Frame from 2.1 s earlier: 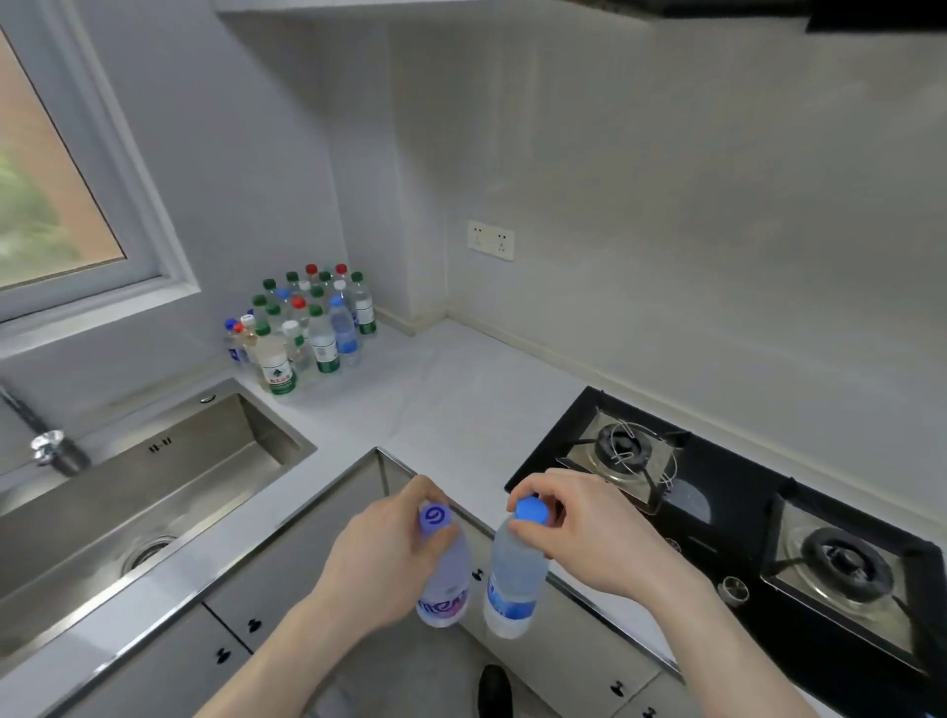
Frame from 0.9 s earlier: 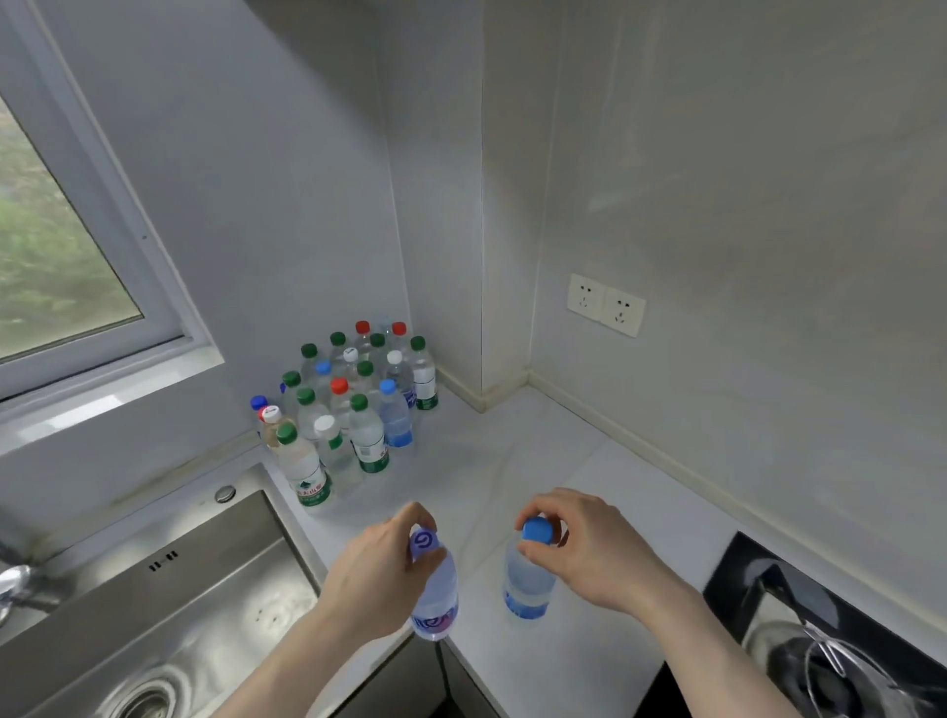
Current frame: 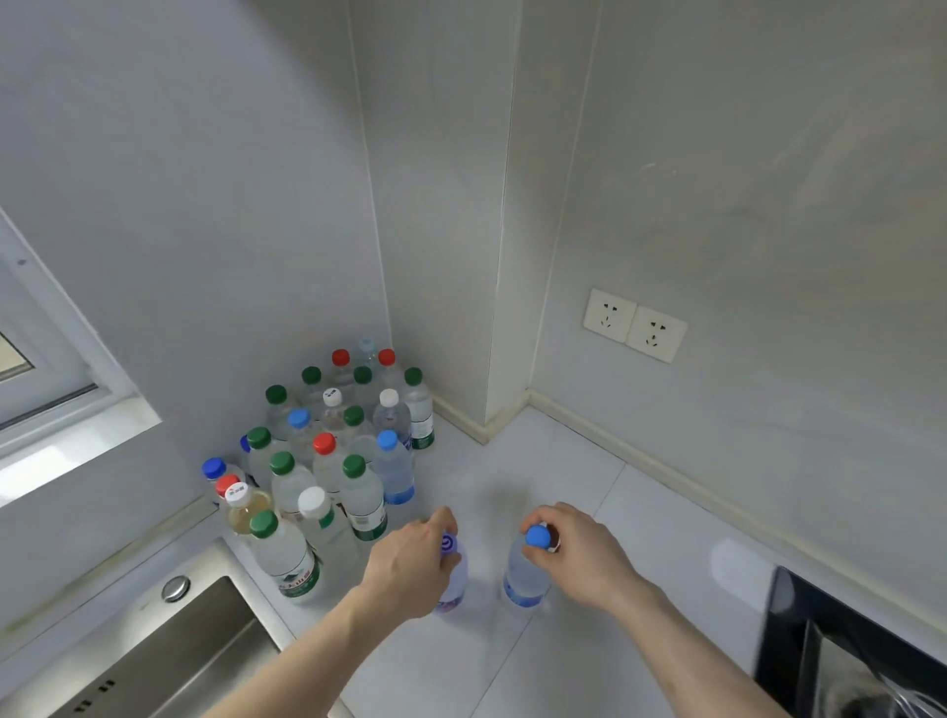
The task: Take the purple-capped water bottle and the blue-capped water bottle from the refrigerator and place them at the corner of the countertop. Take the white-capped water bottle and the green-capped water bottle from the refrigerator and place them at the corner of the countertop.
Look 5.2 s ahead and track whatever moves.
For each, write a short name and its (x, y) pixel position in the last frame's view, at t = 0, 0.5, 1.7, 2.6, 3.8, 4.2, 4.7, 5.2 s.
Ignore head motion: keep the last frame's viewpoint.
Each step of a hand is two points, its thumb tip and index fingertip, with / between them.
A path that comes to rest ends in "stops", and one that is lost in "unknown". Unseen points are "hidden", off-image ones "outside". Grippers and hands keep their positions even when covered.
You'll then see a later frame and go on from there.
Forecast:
purple-capped water bottle: (451, 577) (454, 533) (431, 458) (431, 449) (425, 447) (415, 446) (415, 446) hidden
blue-capped water bottle with blue label: (528, 569) (513, 520) (509, 497) (457, 426) (447, 418) (441, 421) (441, 421) hidden
left hand: (458, 541)/(449, 525) (459, 493)/(453, 478) (412, 429)/(423, 406) (424, 460)/(425, 423) (423, 465)/(421, 424) (421, 479)/(441, 430) (581, 569)/(613, 516) outside
right hand: (531, 542)/(526, 534) (516, 495)/(516, 489) (513, 485)/(506, 476) (455, 412)/(451, 403) (469, 441)/(464, 410) (500, 487)/(498, 441) (679, 614)/(685, 543) unknown

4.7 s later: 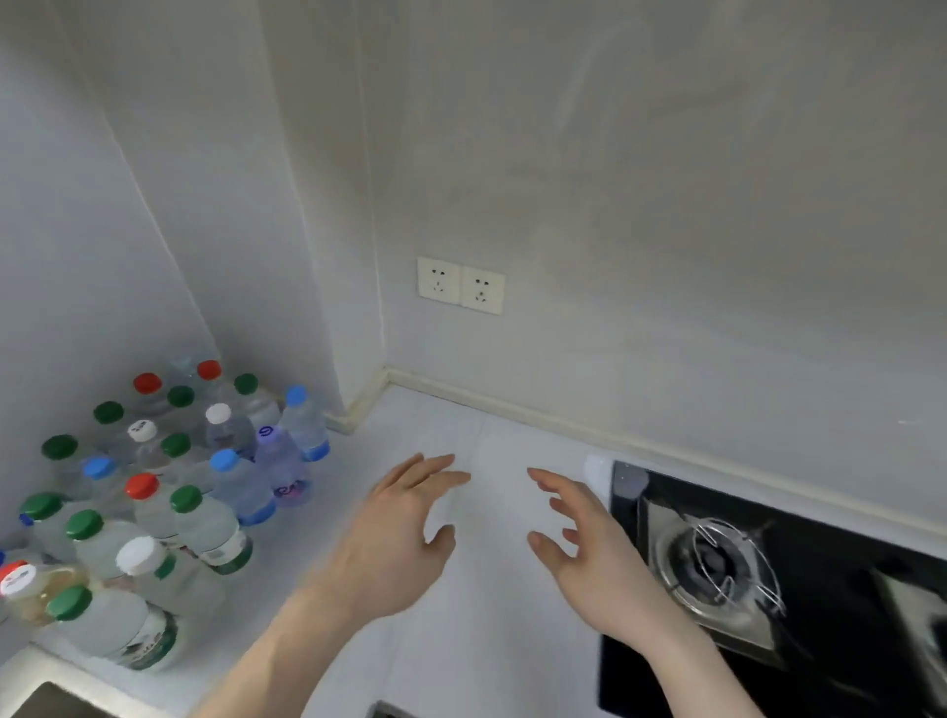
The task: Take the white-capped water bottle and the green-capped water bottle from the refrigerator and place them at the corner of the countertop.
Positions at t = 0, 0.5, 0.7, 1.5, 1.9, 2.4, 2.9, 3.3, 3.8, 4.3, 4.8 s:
left hand: (457, 524)/(479, 467) outside outside unknown
right hand: (544, 535)/(540, 473) outside outside unknown

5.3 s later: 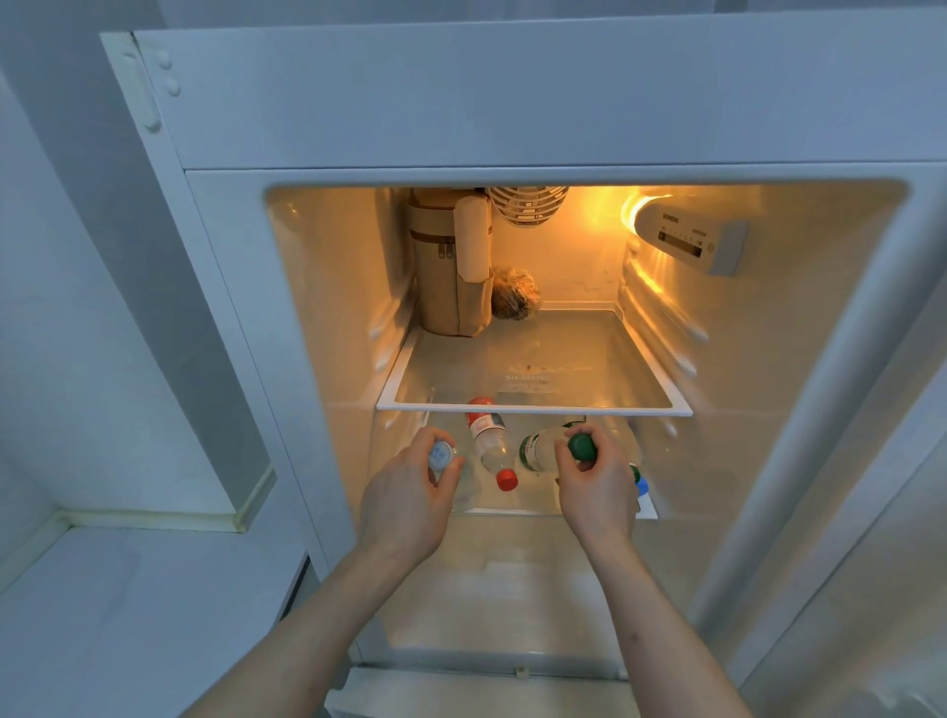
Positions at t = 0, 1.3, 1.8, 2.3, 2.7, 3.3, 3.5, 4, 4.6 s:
pale blue water bottle with whitish cap: (453, 472) outside outside outside hidden hidden hidden hidden hidden
green-capped water bottle with white and green label: (552, 450) outside outside outside hidden hidden hidden hidden hidden
left hand: (462, 454)/(453, 447) (235, 678)/(219, 677) outside outside unknown
right hand: (563, 442)/(567, 439) (308, 647)/(314, 636) outside outside unknown

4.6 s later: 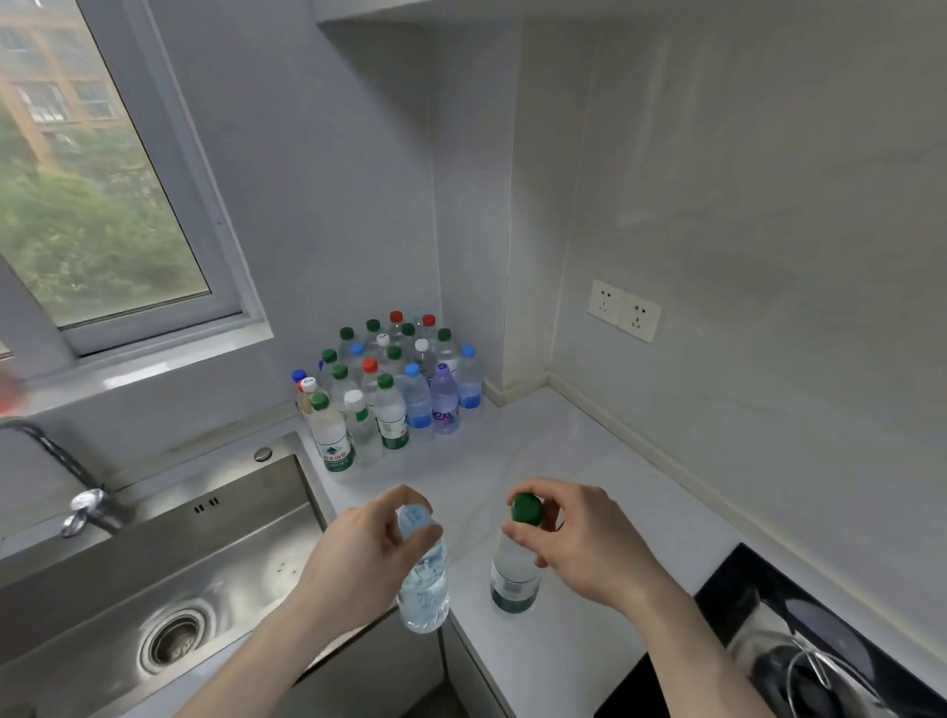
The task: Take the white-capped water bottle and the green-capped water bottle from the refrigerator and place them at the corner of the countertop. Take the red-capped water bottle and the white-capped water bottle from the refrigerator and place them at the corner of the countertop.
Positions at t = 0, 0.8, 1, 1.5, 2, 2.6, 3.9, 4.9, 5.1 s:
pale blue water bottle with whitish cap: (422, 574) (343, 449) (342, 443) (338, 431) (339, 429) (335, 428) (313, 406) hidden hidden
green-capped water bottle with white and green label: (518, 560) (406, 443) (408, 437) (396, 407) (373, 403) (359, 412) (344, 390) hidden hidden
left hand: (436, 528)/(424, 527) (365, 425)/(361, 416) (360, 420)/(355, 415) (350, 416)/(344, 412) (348, 414)/(346, 409) (339, 409)/(344, 401) (361, 418)/(376, 404) unknown
right hand: (507, 525)/(513, 512) (421, 436)/(425, 427) (418, 431)/(422, 424) (406, 406)/(410, 399) (376, 399)/(380, 394) (361, 406)/(363, 402) (416, 432)/(420, 401) unknown

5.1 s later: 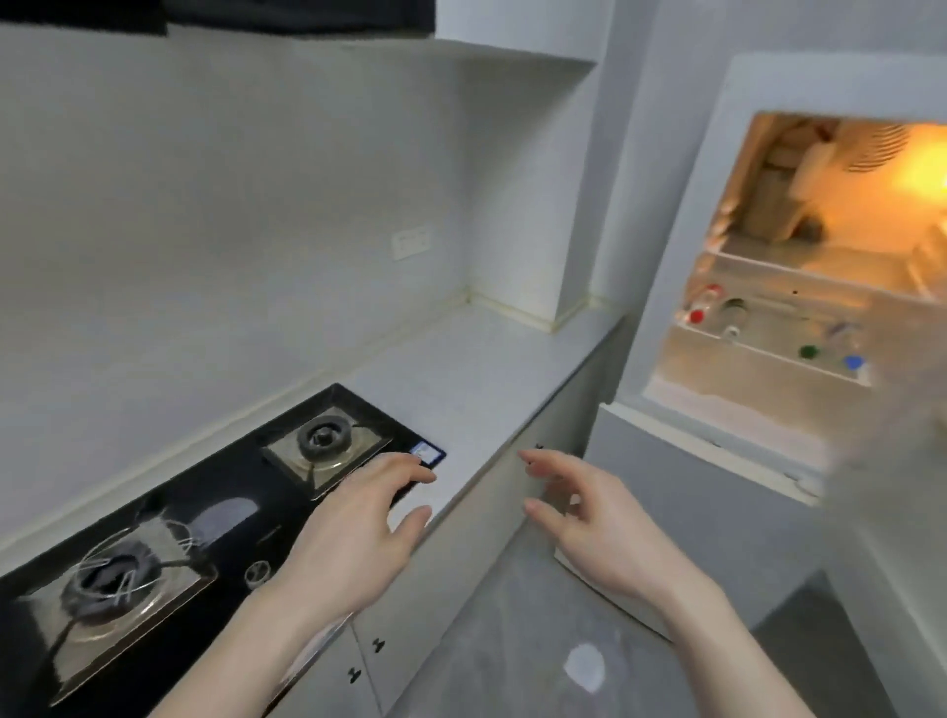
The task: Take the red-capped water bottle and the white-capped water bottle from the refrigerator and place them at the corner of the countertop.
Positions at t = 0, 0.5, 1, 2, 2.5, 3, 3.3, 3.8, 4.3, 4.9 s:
red-capped water bottle with red label: (704, 303) (704, 303) (704, 303) (704, 303) (704, 303) (731, 311) (738, 302) (651, 364) (532, 385) (446, 405)
white-capped water bottle with dark green label: (732, 318) (732, 318) (732, 318) (732, 318) (732, 318) (767, 324) (777, 320) (692, 381) (571, 380) (479, 379)
left hand: (421, 505)/(431, 473) (606, 396)/(620, 375) (646, 332)/(662, 317) (732, 323)/(736, 303) (721, 328)/(726, 313) (736, 336)/(744, 322) (748, 296)/(746, 292) (663, 330)/(661, 327) (539, 355)/(533, 354) (440, 381)/(435, 380)
right hand: (519, 500)/(512, 452) (701, 416)/(708, 381) (721, 351)/(732, 326) (758, 324)/(765, 312) (742, 334)/(742, 320) (753, 333)/(768, 323) (776, 313)/(785, 307) (708, 340)/(707, 339) (574, 349)/(572, 349) (474, 355)/(469, 352)

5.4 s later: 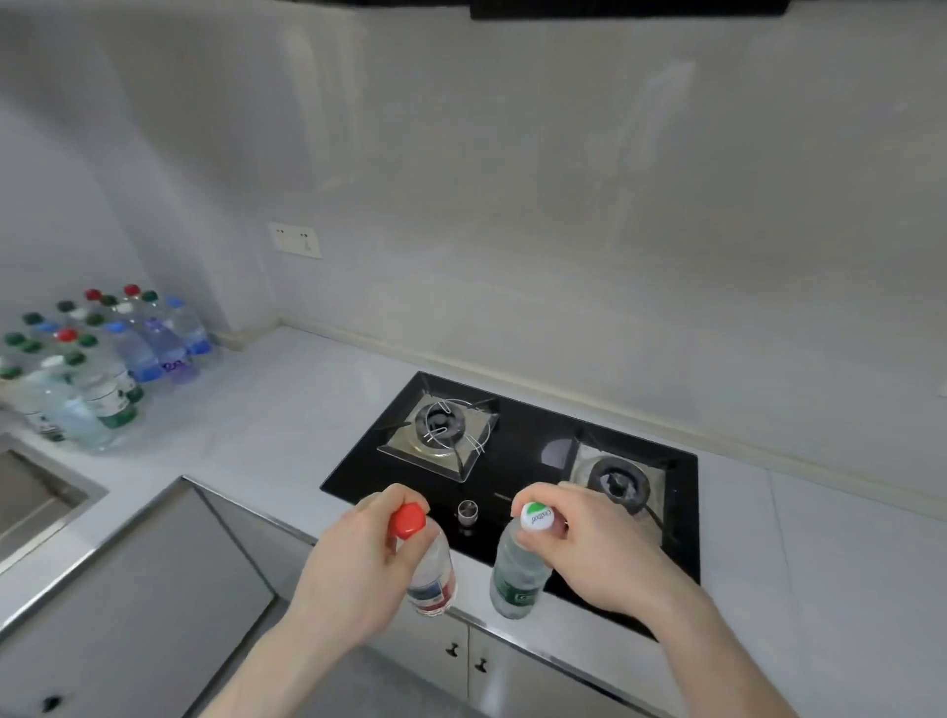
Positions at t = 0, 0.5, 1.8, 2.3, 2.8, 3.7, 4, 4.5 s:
red-capped water bottle with red label: (426, 563) (204, 566) (131, 346) (80, 324) (78, 324) (86, 348) stops
white-capped water bottle with dark green label: (522, 563) (312, 547) (210, 343) (151, 329) (132, 325) (141, 333) (130, 335) (117, 339)
left hand: (432, 525)/(423, 518) (231, 520)/(221, 514) (146, 338)/(137, 339) (104, 316)/(102, 313) (99, 312)/(97, 310) (104, 338)/(97, 334) (100, 336)/(92, 334) (90, 338)/(92, 340)
right hand: (520, 524)/(516, 514) (322, 507)/(320, 496) (206, 334)/(209, 329) (157, 319)/(158, 315) (138, 316)/(140, 313) (145, 326)/(148, 324) (133, 326)/(135, 326) (122, 330)/(120, 329)

